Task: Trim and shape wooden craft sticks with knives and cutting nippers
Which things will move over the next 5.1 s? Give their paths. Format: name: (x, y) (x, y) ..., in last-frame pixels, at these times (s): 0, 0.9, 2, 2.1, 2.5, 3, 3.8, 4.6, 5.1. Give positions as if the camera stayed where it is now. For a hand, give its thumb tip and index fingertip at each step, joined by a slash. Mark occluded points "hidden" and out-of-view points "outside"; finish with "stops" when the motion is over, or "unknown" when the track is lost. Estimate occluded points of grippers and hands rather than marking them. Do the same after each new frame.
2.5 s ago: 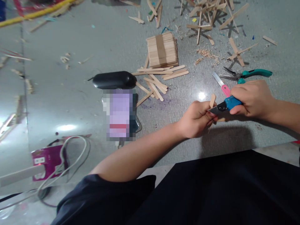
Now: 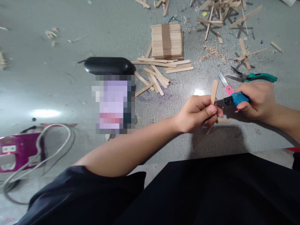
wooden craft stick: (213, 99) (213, 103) (220, 108) (220, 107) (221, 108) (218, 108) (223, 110) (215, 101) (216, 100)
blue utility knife: (237, 98) (237, 101) (235, 108) (236, 107) (237, 107) (238, 105) (238, 108) (238, 100) (238, 100)
left hand: (221, 108)/(218, 118) (227, 116)/(218, 128) (219, 122)/(217, 129) (225, 123)/(216, 128) (232, 122)/(215, 131) (235, 123)/(214, 131) (222, 122)/(219, 130) (229, 110)/(215, 123) (227, 111)/(215, 123)
right hand: (234, 109)/(236, 101) (234, 112)/(235, 101) (234, 122)/(237, 107) (234, 120)/(237, 105) (238, 120)/(236, 105) (238, 117)/(239, 105) (237, 123)/(238, 106) (237, 112)/(238, 102) (235, 111)/(238, 101)

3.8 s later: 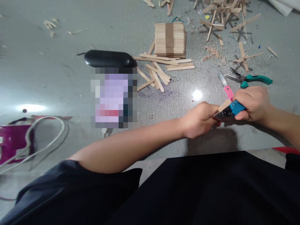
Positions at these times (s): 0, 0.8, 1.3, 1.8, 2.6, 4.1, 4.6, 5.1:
wooden craft stick: (221, 108) (215, 99) (215, 98) (214, 97) (214, 97) (219, 104) (221, 107) (220, 106)
blue utility knife: (236, 108) (236, 99) (236, 99) (237, 99) (236, 99) (236, 104) stops
left hand: (220, 120)/(217, 128) (228, 107)/(213, 120) (226, 107)/(214, 121) (226, 109)/(213, 122) (227, 110)/(213, 121) (231, 120)/(214, 129) stops
right hand: (234, 120)/(235, 106) (234, 110)/(235, 101) (233, 109)/(235, 101) (234, 109)/(235, 101) (233, 109)/(235, 101) (234, 116)/(233, 105) (236, 118)/(235, 105) (237, 117)/(235, 105)

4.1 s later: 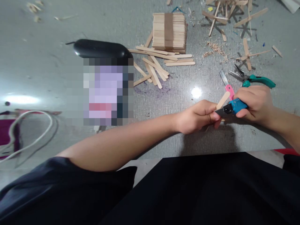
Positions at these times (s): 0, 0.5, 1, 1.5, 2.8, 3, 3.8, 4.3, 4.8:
wooden craft stick: (220, 104) (222, 108) (221, 107) (222, 108) (222, 108) (223, 108) (214, 92) (205, 81) (206, 80)
blue utility knife: (237, 105) (237, 107) (238, 107) (238, 107) (237, 107) (238, 107) (235, 102) (232, 82) (228, 89)
left hand: (232, 123)/(214, 130) (232, 122)/(212, 130) (233, 121)/(212, 131) (235, 127)/(214, 131) (238, 124)/(215, 130) (237, 124)/(216, 129) (227, 103)/(212, 117) (217, 86)/(209, 106) (216, 85)/(209, 106)
right hand: (235, 118)/(234, 105) (237, 120)/(236, 106) (238, 119)/(236, 105) (238, 122)/(235, 107) (238, 120)/(233, 107) (238, 122)/(234, 108) (230, 105)/(229, 94) (231, 101)/(239, 73) (229, 105)/(233, 81)

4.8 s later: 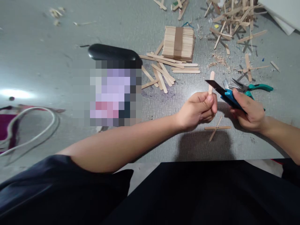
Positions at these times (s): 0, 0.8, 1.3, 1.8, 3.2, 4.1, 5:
wooden craft stick: (210, 89) (211, 89) (210, 91) (210, 91) (213, 95) (218, 102) (224, 112)
blue utility knife: (230, 97) (231, 100) (239, 89) (243, 87) (238, 82) (231, 96) (231, 96)
pink utility knife: (227, 88) (227, 88) (227, 88) (227, 88) (227, 88) (245, 106) (232, 117)
left hand: (220, 95)/(212, 113) (221, 94)/(213, 113) (219, 95)/(212, 113) (218, 95)/(212, 113) (223, 100)/(215, 117) (229, 110)/(217, 124) (235, 130)/(217, 134)
right hand: (230, 113)/(235, 92) (230, 108)/(232, 92) (234, 100)/(231, 89) (240, 99)/(245, 76) (230, 100)/(231, 103) (237, 112)/(231, 103) (224, 121)/(218, 108)

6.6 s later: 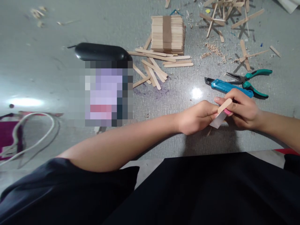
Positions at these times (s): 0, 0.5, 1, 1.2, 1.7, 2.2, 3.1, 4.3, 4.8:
wooden craft stick: (222, 108) (222, 102) (222, 99) (222, 99) (221, 99) (221, 101) (222, 99) (218, 98) (219, 99)
pink utility knife: (228, 112) (228, 107) (229, 103) (229, 104) (227, 106) (227, 107) (229, 105) (225, 105) (226, 106)
left hand: (235, 121)/(211, 127) (232, 116)/(214, 122) (229, 111)/(218, 113) (228, 109)/(216, 112) (228, 112)/(216, 114) (229, 109)/(218, 115) (225, 107)/(221, 111) (228, 117)/(230, 82) (227, 115)/(231, 82)
right hand: (224, 113)/(212, 101) (225, 110)/(212, 99) (227, 110)/(216, 94) (226, 111)/(216, 94) (225, 112)/(217, 95) (225, 112)/(216, 94) (224, 110)/(215, 98) (224, 111)/(213, 101) (224, 111)/(213, 100)

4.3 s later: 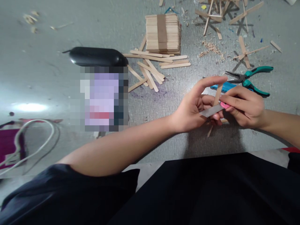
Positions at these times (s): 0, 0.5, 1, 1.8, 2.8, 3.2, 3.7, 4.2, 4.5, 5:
wooden craft stick: (217, 98) (218, 99) (218, 99) (218, 105) (215, 100) (215, 99) (217, 99) (216, 100) (217, 105) (218, 108)
pink utility knife: (225, 105) (225, 106) (226, 106) (225, 110) (226, 105) (227, 105) (227, 105) (227, 105) (227, 109) (227, 113)
left hand: (227, 118)/(229, 81) (227, 116)/(230, 81) (224, 117)/(230, 83) (224, 116)/(233, 92) (223, 115)/(225, 84) (218, 114)/(223, 81) (216, 115)/(225, 82) (220, 115)/(223, 83) (222, 116)/(225, 88) (222, 118)/(231, 99)
right hand: (224, 111)/(212, 101) (224, 111)/(212, 101) (224, 111)/(214, 99) (222, 114)/(213, 113) (224, 110)/(211, 105) (224, 111)/(212, 103) (225, 111)/(213, 102) (225, 111)/(213, 102) (225, 114)/(213, 109) (222, 117)/(216, 116)

